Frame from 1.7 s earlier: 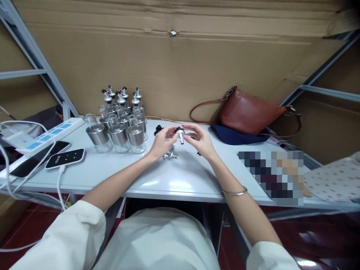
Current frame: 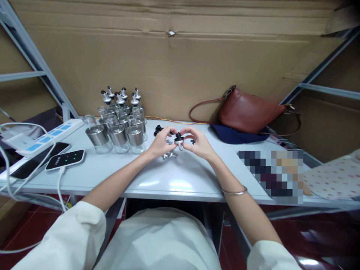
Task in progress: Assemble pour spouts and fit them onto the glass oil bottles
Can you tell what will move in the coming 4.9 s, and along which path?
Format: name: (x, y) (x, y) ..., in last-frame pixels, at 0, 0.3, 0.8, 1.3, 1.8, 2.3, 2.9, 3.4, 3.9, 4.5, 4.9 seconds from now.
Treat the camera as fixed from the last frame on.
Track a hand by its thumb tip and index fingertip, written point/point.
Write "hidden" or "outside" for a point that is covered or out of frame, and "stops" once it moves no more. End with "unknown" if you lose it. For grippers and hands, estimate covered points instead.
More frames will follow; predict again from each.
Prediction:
steel pour spout with black stopper: (179, 140) (179, 140) (179, 142) (180, 144) (180, 146) (170, 160) (169, 146) (168, 136) (168, 136) (168, 136) (169, 140)
left hand: (177, 144)/(177, 135) (178, 143)/(178, 135) (180, 144)/(179, 137) (180, 146)/(180, 139) (182, 146)/(179, 143) (178, 145)/(177, 151) (176, 142)/(178, 143) (179, 150)/(180, 152) (182, 153)/(180, 153) (158, 138)/(161, 127) (160, 140)/(161, 133)
right hand: (180, 144)/(180, 135) (181, 144)/(180, 134) (180, 146)/(183, 138) (180, 147)/(185, 141) (181, 148)/(186, 143) (182, 147)/(185, 145) (168, 231)/(162, 218) (170, 192)/(166, 186) (161, 197)/(156, 195) (178, 132)/(170, 125) (176, 141)/(167, 138)

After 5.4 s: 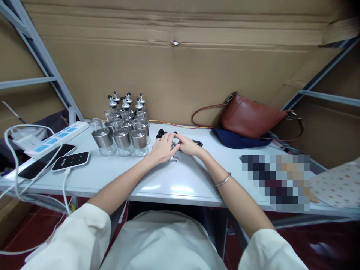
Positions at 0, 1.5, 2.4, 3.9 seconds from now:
steel pour spout with black stopper: hidden (201, 160) (180, 142) (182, 142)
black spout flip lever: hidden hidden (208, 140) (184, 135)
left hand: (178, 145)/(175, 136) (200, 161)/(202, 159) (183, 134)/(182, 135) (187, 138)/(184, 139)
right hand: (179, 146)/(168, 137) (195, 132)/(193, 134) (209, 141)/(208, 142) (186, 136)/(182, 132)

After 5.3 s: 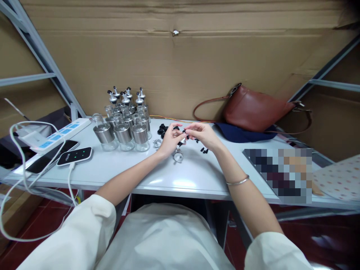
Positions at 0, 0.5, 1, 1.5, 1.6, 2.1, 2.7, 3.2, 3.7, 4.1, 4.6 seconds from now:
steel pour spout with black stopper: (183, 139) (184, 140) (183, 139) (182, 139) (182, 139) (182, 139) (183, 139) (182, 139) (183, 141) (180, 138) (186, 129)
black spout flip lever: (185, 131) (187, 132) (186, 133) (185, 132) (186, 132) (185, 132) (186, 131) (186, 132) (187, 135) (188, 129) (190, 121)
left hand: (188, 134)/(181, 128) (189, 135)/(182, 128) (190, 134)/(183, 132) (186, 131)/(181, 131) (188, 132)/(181, 132) (188, 132)/(180, 133) (188, 132)/(181, 133) (188, 131)/(183, 131) (188, 135)/(182, 135) (185, 131)/(179, 131) (152, 117)/(150, 105)
right hand: (185, 132)/(185, 131) (187, 130)/(189, 129) (186, 131)/(188, 132) (188, 134)/(180, 130) (189, 136)/(181, 130) (186, 136)/(180, 128) (187, 135)/(179, 127) (188, 135)/(179, 129) (188, 140)/(184, 132) (183, 137)/(179, 127) (188, 128)/(183, 127)

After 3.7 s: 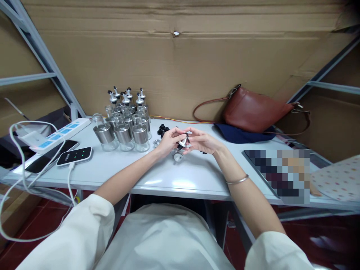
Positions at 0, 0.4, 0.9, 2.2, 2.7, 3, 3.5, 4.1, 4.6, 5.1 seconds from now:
steel pour spout with black stopper: (183, 142) (180, 138) (186, 130) (207, 140) (202, 144) (201, 145) (198, 149) (199, 149) (149, 134) (133, 121)
glass oil bottle with steel sleeve: (140, 135) (140, 135) (140, 135) (191, 165) (192, 167) (192, 168) (190, 171) (190, 171) (151, 157) (138, 142)
black spout flip lever: (187, 135) (188, 129) (190, 121) (216, 125) (205, 130) (202, 130) (200, 137) (200, 139) (146, 124) hidden
left hand: (188, 135)/(182, 135) (185, 131)/(179, 131) (152, 117)/(150, 106) (204, 159)/(191, 139) (205, 162)/(197, 145) (204, 160)/(195, 146) (202, 159)/(192, 150) (202, 162)/(193, 151) (150, 140)/(144, 135) (135, 127)/(133, 122)
right hand: (188, 140)/(184, 133) (183, 137)/(179, 127) (188, 129)/(183, 127) (218, 130)/(201, 135) (208, 135)/(195, 140) (206, 135)/(193, 142) (204, 139)/(192, 143) (207, 142)/(192, 144) (221, 148)/(208, 147) (192, 167)/(182, 164)

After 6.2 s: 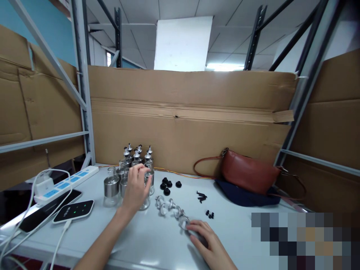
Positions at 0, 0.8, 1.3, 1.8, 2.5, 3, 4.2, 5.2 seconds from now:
bare steel pour spout: (184, 223) (189, 217) (192, 222) (192, 223) (192, 214) (193, 216) (194, 219) (194, 223)
small black spout tip cap: (211, 215) (211, 215) (211, 215) (211, 215) (211, 215) (216, 219) (207, 221) (203, 222)
left hand: (148, 175)/(149, 171) (193, 231)/(193, 219) (196, 239)/(195, 231) (197, 242)/(194, 225) (193, 229)/(194, 216) (194, 231)/(195, 219) (192, 228)/(196, 224) (192, 229)/(195, 223)
right hand: (190, 234)/(185, 230) (197, 233)/(189, 228) (197, 233)/(192, 220) (198, 230)/(197, 223) (223, 227)/(214, 209) (224, 228)/(218, 222) (206, 222)/(207, 225) (204, 226)/(205, 229)

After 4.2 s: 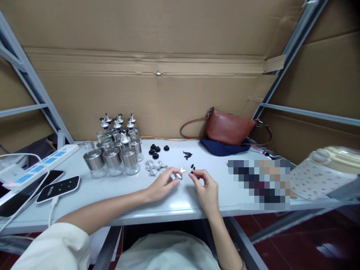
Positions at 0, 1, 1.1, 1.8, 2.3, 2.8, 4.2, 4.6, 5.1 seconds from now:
bare steel pour spout: (180, 173) (180, 177) (179, 177) (178, 180) (176, 179) (180, 180) (183, 180) (186, 175) (184, 174)
small black spout tip cap: (192, 173) (187, 175) (187, 174) (183, 174) (181, 174) hidden hidden hidden hidden
black ribbed stopper: (155, 156) (155, 156) (155, 156) (155, 156) (155, 156) (155, 156) hidden (166, 150) (172, 175)
left hand: (179, 180)/(183, 176) (179, 181)/(181, 176) (179, 182)/(181, 171) (183, 189)/(182, 173) (182, 188)/(174, 176) (184, 188)/(185, 172) (155, 152)/(157, 155) (160, 151)/(161, 153) (169, 170)/(168, 178)
right hand: (191, 174)/(191, 175) (189, 177)/(190, 179) (188, 177)/(190, 179) (186, 179)/(184, 178) (186, 180)/(181, 176) (186, 176)/(186, 177) (187, 176)/(182, 173) (192, 174)/(188, 172) (190, 174)/(187, 174)

